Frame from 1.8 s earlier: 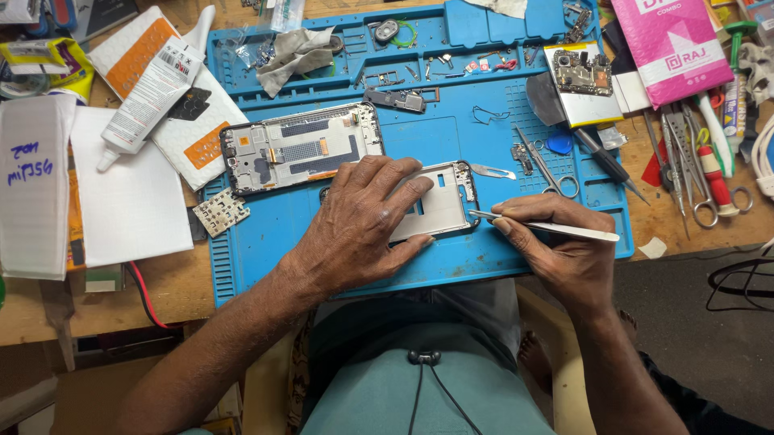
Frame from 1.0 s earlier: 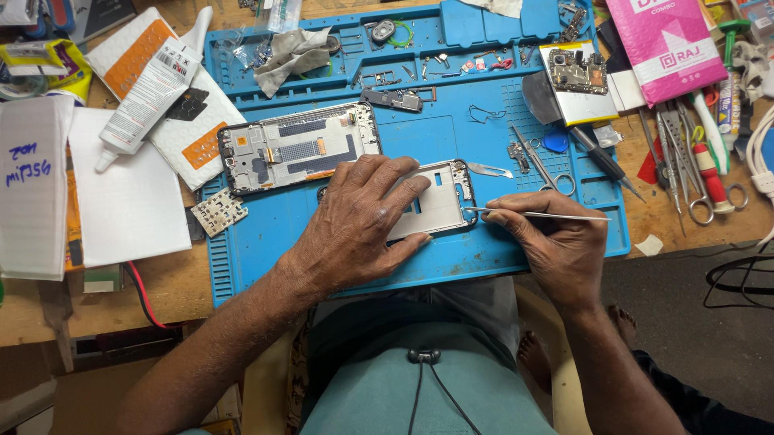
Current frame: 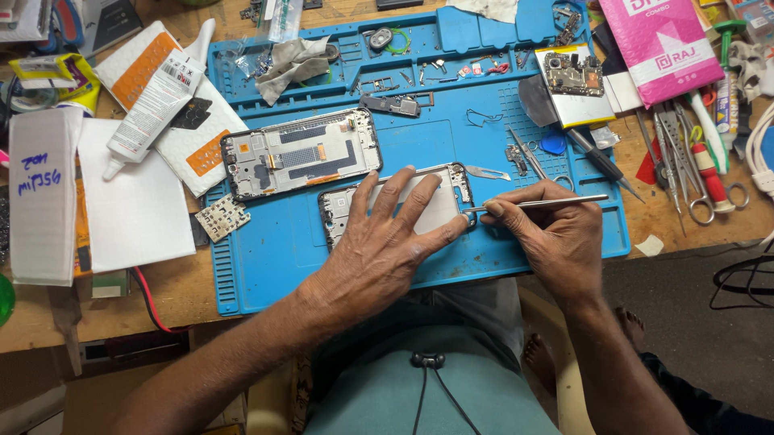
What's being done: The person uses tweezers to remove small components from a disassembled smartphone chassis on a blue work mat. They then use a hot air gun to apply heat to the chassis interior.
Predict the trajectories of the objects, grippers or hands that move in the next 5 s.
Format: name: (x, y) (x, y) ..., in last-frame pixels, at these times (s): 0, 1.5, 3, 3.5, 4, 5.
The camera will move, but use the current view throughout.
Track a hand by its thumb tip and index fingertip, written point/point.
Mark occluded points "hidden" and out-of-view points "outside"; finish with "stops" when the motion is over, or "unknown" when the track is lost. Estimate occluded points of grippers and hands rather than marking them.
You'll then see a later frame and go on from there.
metal tweezers: (538, 204) (549, 202) (510, 254) (503, 255) (498, 252) (499, 248)
left hand: (421, 244)/(467, 221) (454, 263)/(466, 222) (437, 238)/(428, 169) (436, 238)/(428, 172) (437, 240)/(428, 172) (436, 240)/(429, 181)
right hand: (495, 205)/(498, 201) (508, 200)/(512, 199) (473, 240)/(490, 225) (471, 234)/(484, 224) (468, 231)/(480, 221) (469, 225)/(480, 217)

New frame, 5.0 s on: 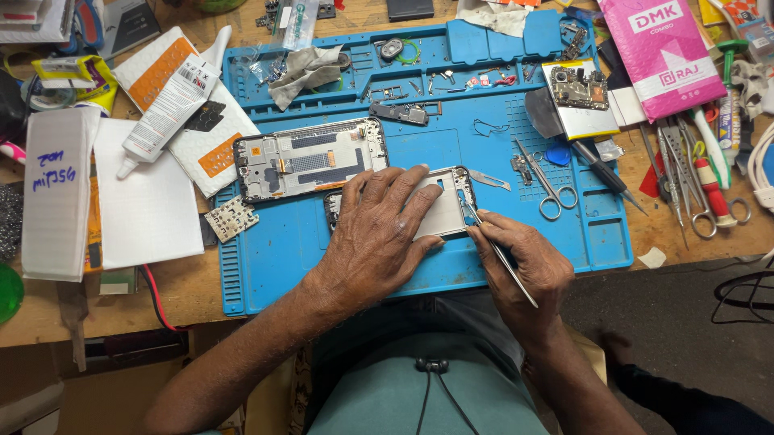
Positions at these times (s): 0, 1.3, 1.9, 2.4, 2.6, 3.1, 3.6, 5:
metal tweezers: (502, 256) (504, 244) (503, 247) (517, 233) (509, 237) (515, 249) (518, 262) (507, 250)
left hand: (439, 247)/(434, 188) (440, 248)/(434, 190) (441, 246)/(436, 193) (440, 245)/(446, 203) (439, 246)/(445, 204) (439, 246)/(445, 203) (439, 246)/(445, 203) (436, 245)/(454, 207)
right hand: (472, 233)/(484, 225) (474, 225)/(484, 216) (470, 223)/(479, 215) (475, 222)/(483, 206) (470, 220)/(481, 205) (480, 231)/(492, 221) (481, 239)/(493, 234) (476, 229)/(486, 222)

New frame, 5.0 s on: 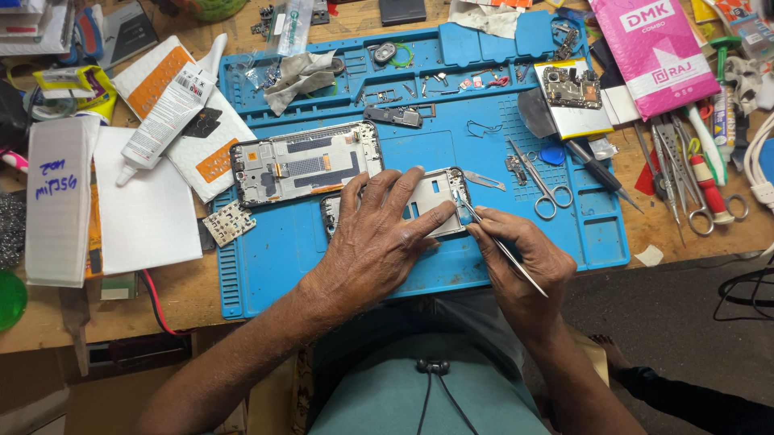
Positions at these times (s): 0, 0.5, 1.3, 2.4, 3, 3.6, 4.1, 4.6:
metal tweezers: (505, 250) (501, 245) (505, 238) (528, 247) (525, 258) (521, 263) (542, 235) (541, 196)
left hand: (435, 246)/(452, 208) (437, 246)/(454, 205) (437, 247)/(447, 195) (437, 244)/(460, 191) (436, 244)/(464, 201) (433, 247)/(461, 199) (437, 250)/(440, 170) (434, 250)/(437, 180)
right hand: (473, 230)/(484, 222) (468, 224)/(479, 214) (472, 219)/(485, 211) (494, 225)/(507, 216) (493, 236)/(506, 225) (489, 241)/(499, 229) (500, 227)/(512, 203) (503, 203)/(510, 199)

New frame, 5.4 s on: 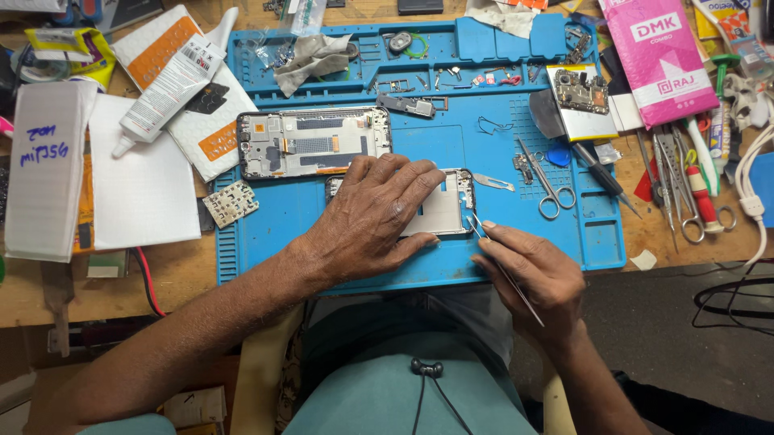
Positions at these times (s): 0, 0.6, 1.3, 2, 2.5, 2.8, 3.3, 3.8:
metal tweezers: (507, 273) (500, 269) (500, 267) (502, 264) (505, 263) (506, 263) (506, 265) (473, 265)
left hand: (433, 248)/(439, 178) (428, 246)/(450, 197) (429, 246)/(466, 204) (427, 244)/(460, 208) (428, 245)/(461, 209) (429, 245)/(464, 212) (431, 241)/(465, 213) (401, 235)/(439, 206)
right hand: (480, 256)/(486, 239) (476, 248)/(480, 236) (473, 242)/(480, 231) (473, 242)/(483, 227) (480, 237)/(487, 225) (480, 237)/(486, 225) (479, 236)/(486, 226) (455, 234)/(462, 223)

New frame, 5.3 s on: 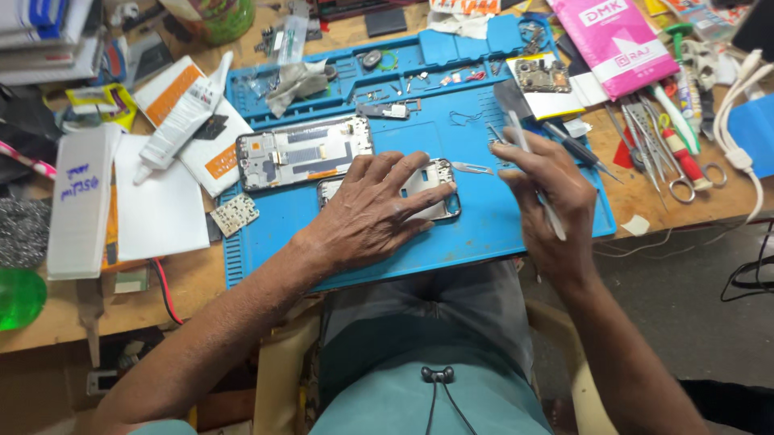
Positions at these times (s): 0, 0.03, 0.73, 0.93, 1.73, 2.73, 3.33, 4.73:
metal tweezers: (536, 176) (528, 176) (509, 218) (510, 226) (505, 231) (511, 249) (511, 247) (517, 237)
left hand: (428, 226)/(454, 186) (429, 227)/(455, 186) (438, 239)/(458, 198) (438, 239)/(459, 195) (433, 239)/(462, 199) (442, 239)/(464, 201) (462, 234)/(458, 216) (432, 227)/(447, 214)
right hand: (507, 177)/(500, 151) (496, 173)/(492, 147) (492, 226)/(478, 206) (491, 232)/(479, 213) (482, 228)/(478, 213) (480, 245)/(483, 231) (483, 240)/(484, 221) (484, 225)/(482, 208)

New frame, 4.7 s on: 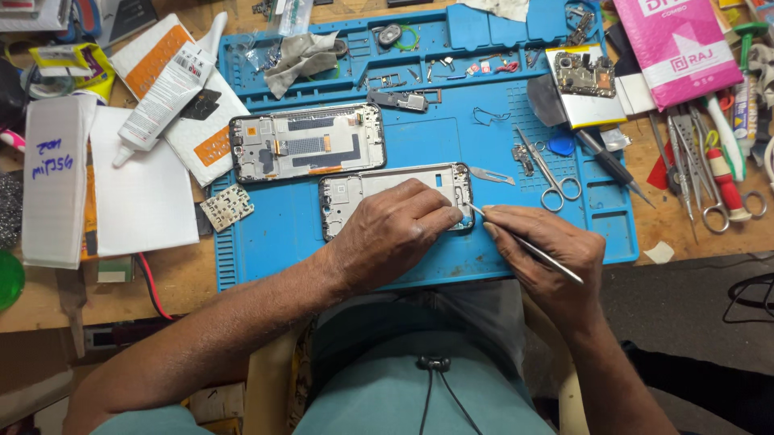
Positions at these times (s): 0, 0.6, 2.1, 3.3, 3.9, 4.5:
metal tweezers: (526, 245) (533, 248) (539, 229) stops

